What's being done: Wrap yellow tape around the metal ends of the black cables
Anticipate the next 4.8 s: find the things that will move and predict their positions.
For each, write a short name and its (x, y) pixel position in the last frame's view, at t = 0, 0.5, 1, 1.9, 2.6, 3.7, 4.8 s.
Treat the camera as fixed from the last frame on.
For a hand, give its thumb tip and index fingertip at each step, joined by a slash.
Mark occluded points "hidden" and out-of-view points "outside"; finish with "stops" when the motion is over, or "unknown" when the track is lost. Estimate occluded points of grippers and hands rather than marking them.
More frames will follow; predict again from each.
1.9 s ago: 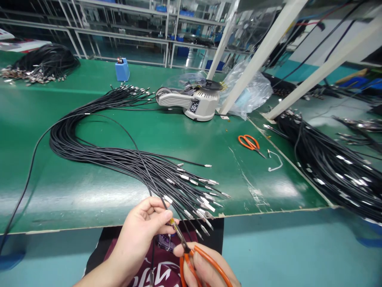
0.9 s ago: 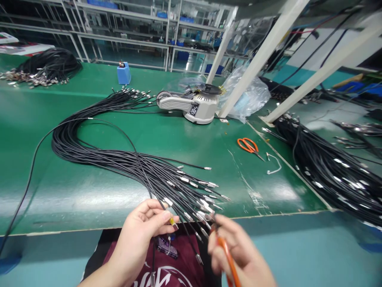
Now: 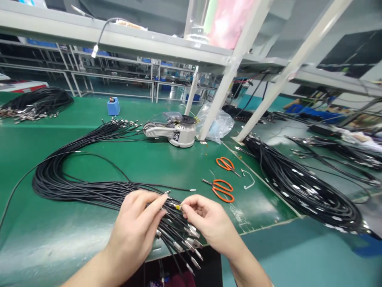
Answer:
black cable with metal ends: (169, 203) (174, 193) (170, 193) (170, 198) (170, 199) (180, 214) (162, 186)
left hand: (163, 209)/(170, 199) (170, 198)/(175, 190) (169, 198)/(176, 192) (171, 194)/(171, 209) (168, 197)/(173, 201) (173, 214)/(187, 216) (163, 184)/(167, 184)
right hand: (183, 204)/(181, 208) (184, 197)/(182, 197) (179, 194)/(175, 196) (181, 191)/(180, 195) (190, 195)/(182, 194) (181, 210)/(184, 213) (169, 189)/(162, 184)

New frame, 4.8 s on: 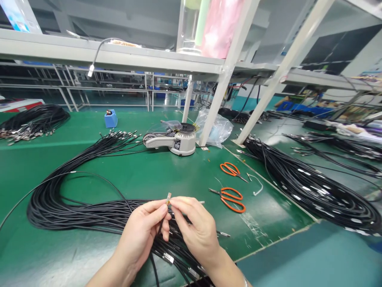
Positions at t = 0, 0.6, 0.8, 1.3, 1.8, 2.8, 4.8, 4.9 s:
black cable with metal ends: (169, 206) (170, 208) (168, 207) (167, 206) (168, 205) (180, 234) hidden hidden
piece of yellow tape: hidden hidden hidden hidden hidden hidden (199, 136) (200, 144)
left hand: (170, 203)/(174, 202) (174, 210)/(176, 218) (172, 207)/(175, 206) (170, 206)/(175, 206) (170, 206)/(175, 204) (180, 236)/(173, 235) unknown
right hand: (176, 208)/(169, 204) (170, 214)/(162, 211) (178, 212)/(171, 210) (173, 210)/(167, 209) (174, 208)/(170, 208) (174, 222)/(180, 221) (199, 131)/(197, 132) (200, 142)/(198, 146)

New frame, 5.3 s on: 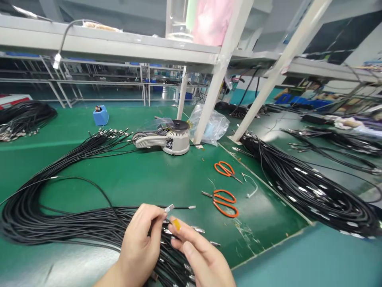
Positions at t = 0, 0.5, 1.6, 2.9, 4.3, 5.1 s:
black cable with metal ends: (167, 210) (166, 217) (165, 213) (165, 213) (169, 218) (168, 218)
piece of yellow tape: (176, 224) (171, 226) (168, 224) (167, 212) (171, 220) (170, 220)
left hand: (161, 217)/(167, 219) (158, 225)/(174, 225) (157, 222)/(170, 215) (159, 216)/(167, 215) (167, 216)/(169, 224) (168, 217)/(167, 229)
right hand: (183, 242)/(173, 229) (179, 249)/(169, 224) (176, 246)/(167, 221) (174, 220)/(172, 227) (169, 221)/(168, 226) (168, 221)/(167, 227)

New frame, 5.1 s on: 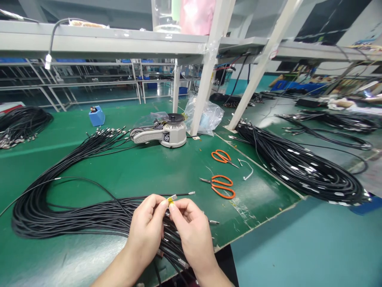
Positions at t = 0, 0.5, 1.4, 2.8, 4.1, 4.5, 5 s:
black cable with metal ends: (169, 201) (172, 202) (176, 207) (176, 202) (172, 203) stops
piece of yellow tape: (171, 203) (175, 203) (178, 209) (178, 206) (172, 204) stops
left hand: (169, 200)/(169, 211) (170, 204)/(176, 207) (168, 215)/(179, 217) (167, 213)/(180, 202) (175, 201)/(171, 214) (173, 202)/(170, 215) (173, 202)/(170, 217)
right hand: (170, 203)/(169, 209) (175, 208)/(174, 213) (178, 212)/(179, 222) (177, 209)/(177, 218) (175, 207)/(173, 213) stops

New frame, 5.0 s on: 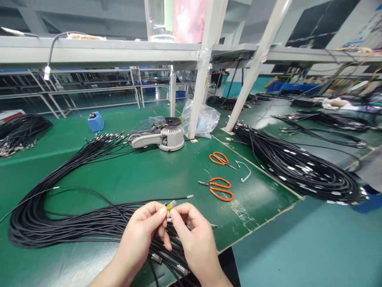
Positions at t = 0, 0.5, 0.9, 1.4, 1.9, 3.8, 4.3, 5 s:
black cable with metal ends: (168, 207) (169, 213) (170, 229) (177, 222) (189, 246) (203, 171) (174, 200) (177, 201)
piece of yellow tape: (169, 207) (171, 213) (170, 230) (178, 222) hidden hidden hidden (204, 202)
left hand: (170, 206)/(167, 222) (171, 209)/(169, 227) (171, 226)/(164, 243) (175, 222)/(173, 236) (191, 244)/(192, 261) (107, 189)/(108, 190) (97, 190)/(93, 196) (142, 190)/(143, 189)
right hand: (172, 209)/(170, 217) (173, 213)/(172, 222) (172, 225)/(170, 223) (184, 218)/(188, 225) (191, 245)/(193, 255) unknown

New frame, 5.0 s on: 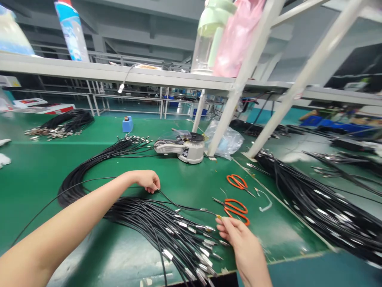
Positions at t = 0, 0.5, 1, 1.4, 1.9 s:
black cable with metal ends: (191, 209) (209, 204) (207, 204) (212, 203) (222, 216)
piece of yellow tape: (219, 217) (240, 214) (233, 214) (224, 211) (225, 218)
left hand: (160, 191)/(160, 191) (178, 194)/(172, 194) (180, 197)/(177, 197) (201, 204)/(202, 202) (219, 216)/(216, 220)
right hand: (220, 215)/(221, 219) (247, 215)/(244, 219) (236, 214)/(234, 219) (229, 212)/(227, 216) (231, 217)/(226, 222)

